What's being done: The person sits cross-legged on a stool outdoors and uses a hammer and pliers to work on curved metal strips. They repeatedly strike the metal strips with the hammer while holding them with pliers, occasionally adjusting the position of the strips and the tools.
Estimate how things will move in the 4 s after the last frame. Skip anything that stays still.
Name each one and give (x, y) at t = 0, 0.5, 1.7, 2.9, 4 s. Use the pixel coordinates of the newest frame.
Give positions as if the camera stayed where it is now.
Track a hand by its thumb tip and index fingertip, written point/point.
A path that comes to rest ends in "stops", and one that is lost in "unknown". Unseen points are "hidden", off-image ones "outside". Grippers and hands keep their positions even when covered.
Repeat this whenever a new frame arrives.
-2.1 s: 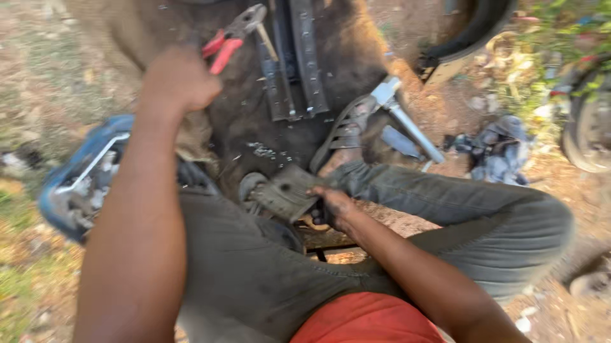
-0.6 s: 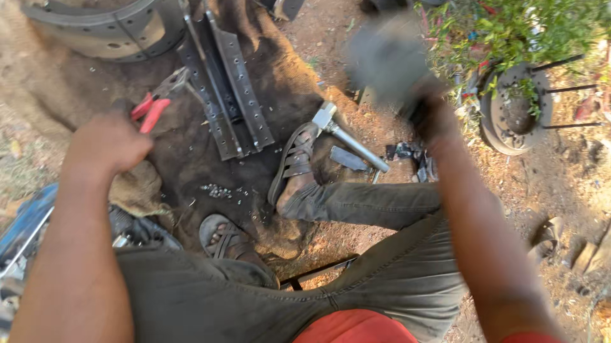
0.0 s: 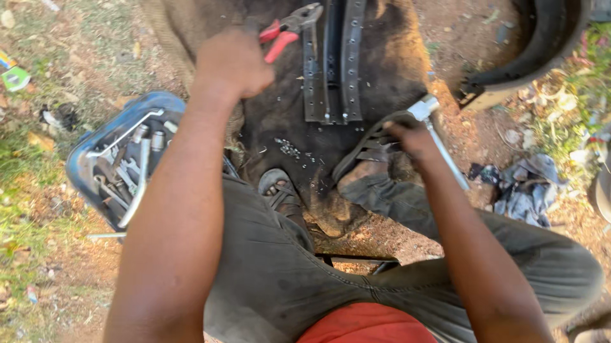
red-handled pliers gripping a nail: (289, 30) (288, 29) (277, 41) hidden (313, 66)
curved metal brake shoe: (333, 62) (337, 62) (537, 4) hidden hidden
left hand: (261, 64)/(251, 37) (260, 67)/(251, 41) (251, 76)/(240, 54) unknown
right hand: (392, 122)/(396, 118) (321, 67)/(360, 55) outside (405, 173)/(405, 161) (356, 145)/(357, 134)

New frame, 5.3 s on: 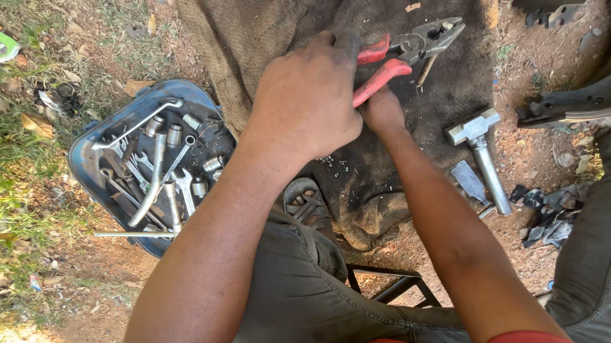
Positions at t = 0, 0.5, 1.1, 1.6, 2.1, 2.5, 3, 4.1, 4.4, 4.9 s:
red-handled pliers gripping a nail: (403, 53) (405, 48) (398, 51) (400, 50) (408, 61) (405, 55) (376, 46) (396, 62) (395, 66) (375, 67)
curved metal brake shoe: (571, 107) (571, 107) (571, 107) (571, 107) (571, 107) (571, 107) outside outside outside outside
left hand: (344, 106)/(345, 46) (359, 95)/(353, 36) (351, 102)/(341, 50) (341, 110)/(345, 39) (350, 102)/(357, 47) (349, 100)/(354, 48) (341, 91)/(331, 54) (351, 101)/(351, 58) (346, 105)/(343, 66) (346, 93)/(336, 69)
right hand: (361, 102)/(366, 94) (339, 89)/(343, 70) (342, 96)/(346, 78) (317, 111)/(322, 96) (323, 133)/(328, 118) (468, 160)/(478, 154) outside (604, 153)/outside outside (602, 197)/(610, 208)

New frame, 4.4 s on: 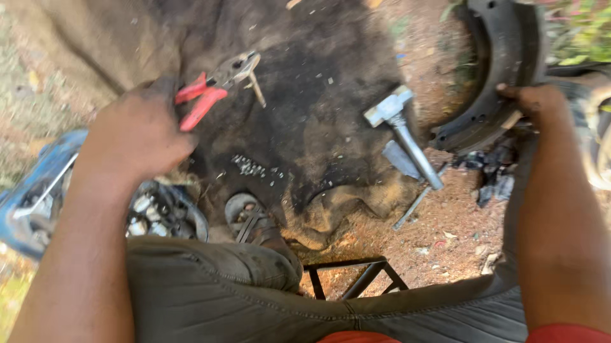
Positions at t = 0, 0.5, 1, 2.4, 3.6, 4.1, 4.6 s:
red-handled pliers gripping a nail: (220, 84) (190, 92) (155, 91) (179, 88) (159, 96) (158, 105) (171, 98)
curved metal brake shoe: (504, 81) (477, 118) (363, 204) (301, 108) (288, 82) (294, 92) (294, 92)
left hand: (183, 132)/(169, 97) (172, 122)/(160, 102) (147, 129)/(135, 106) (156, 137)/(135, 106) (143, 132)/(128, 110) (141, 137)/(135, 114) (155, 127)/(150, 108)
right hand: (503, 92)/(524, 100) (484, 137)/(497, 145) (396, 196)/(419, 183) (348, 157)/(331, 143) (295, 147)/(285, 142) (303, 171)/(287, 176) (263, 181)/(261, 167)

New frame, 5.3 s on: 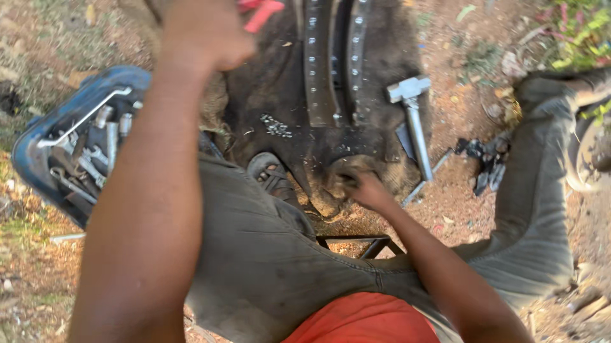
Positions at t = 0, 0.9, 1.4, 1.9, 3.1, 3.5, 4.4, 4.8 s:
red-handled pliers gripping a nail: (263, 11) (224, 34) (251, 29) (388, 75) (351, 116) (344, 119) (332, 110) (333, 107)
steel hammer: (413, 119) (413, 119) (413, 119) (405, 112) (418, 135) (380, 149) (397, 156) (398, 155)
left hand: (244, 35)/(233, 18) (216, 58)/(182, 47) (229, 79)/(207, 41) (349, 105)/(348, 79) (324, 128)/(329, 109) (324, 125)/(327, 108) (308, 130)/(310, 105) (307, 129)/(309, 105)
right hand: (337, 185)/(338, 172) (386, 171)/(387, 154) (396, 182)/(400, 160) (428, 155)/(432, 142) (431, 154)/(422, 148) (390, 161)/(387, 165) (397, 176)/(401, 174) (397, 177)/(403, 173)

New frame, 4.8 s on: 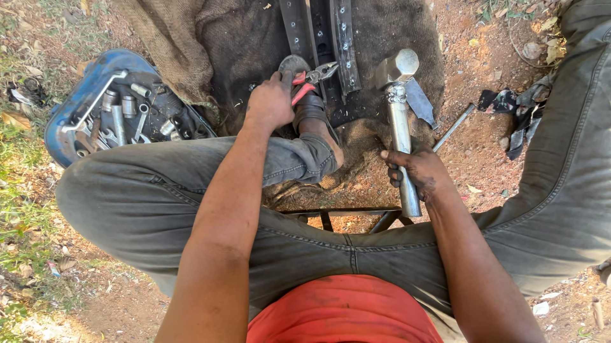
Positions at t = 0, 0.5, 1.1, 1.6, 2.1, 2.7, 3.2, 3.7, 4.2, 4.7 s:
red-handled pliers gripping a nail: (313, 78) (316, 85) (315, 84) (323, 68) (325, 64) (331, 68) (326, 58) (321, 51) (326, 52) (322, 59)
steel hammer: (400, 124) (422, 102) (392, 120) (392, 125) (388, 128) (469, 78) (394, 120) (391, 123) (393, 113) (368, 99)
left hand: (287, 106)/(286, 79) (287, 103)/(289, 76) (288, 104)/(290, 76) (294, 93)/(296, 66) (295, 91)/(298, 62) (300, 87)/(303, 64) (299, 81)/(299, 57) (292, 81)/(293, 51) (294, 80)/(298, 47) (297, 70)/(301, 47)
right hand: (383, 153)/(396, 146) (396, 157)/(408, 142) (376, 149)/(385, 136) (374, 149)/(378, 149) (370, 145)/(383, 132) (402, 116)/(418, 105) (379, 138)/(387, 130) (378, 140)/(388, 131) (379, 137)/(393, 121) (365, 132)/(380, 117)

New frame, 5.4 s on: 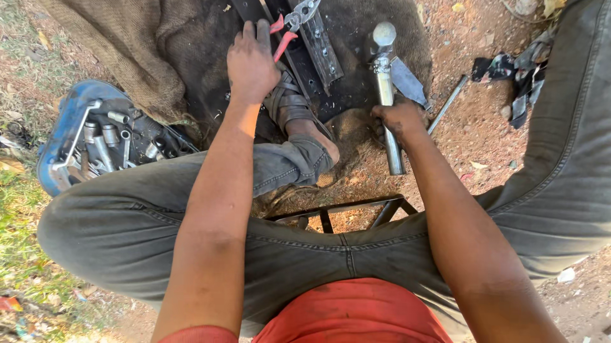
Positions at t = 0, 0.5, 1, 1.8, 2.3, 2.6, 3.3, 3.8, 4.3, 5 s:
red-handled pliers gripping a nail: (293, 21) (294, 21) (306, 29) (270, 37) (265, 35) (263, 39) (263, 46) (285, 39) (264, 34) (233, 27)
steel hammer: (385, 91) (387, 88) (442, 86) (387, 86) (387, 85) (388, 86) (384, 88) (438, 56) (379, 81) (407, 121)
left hand: (268, 61)/(261, 24) (269, 48)/(264, 20) (271, 48)/(270, 22) (247, 73)/(236, 40) (241, 65)/(236, 37) (243, 64)/(236, 31) (241, 65)/(237, 36) (262, 63)/(252, 38) (245, 70)/(233, 40) (223, 90)/(203, 56)
right hand: (377, 114)/(387, 104) (376, 109)/(391, 98) (364, 99)/(376, 83) (375, 105)/(375, 107) (375, 107)/(383, 102) (375, 106)/(382, 104) (370, 108)/(391, 84) (382, 88)/(383, 88) (365, 101)/(369, 95) (393, 119)/(395, 121)

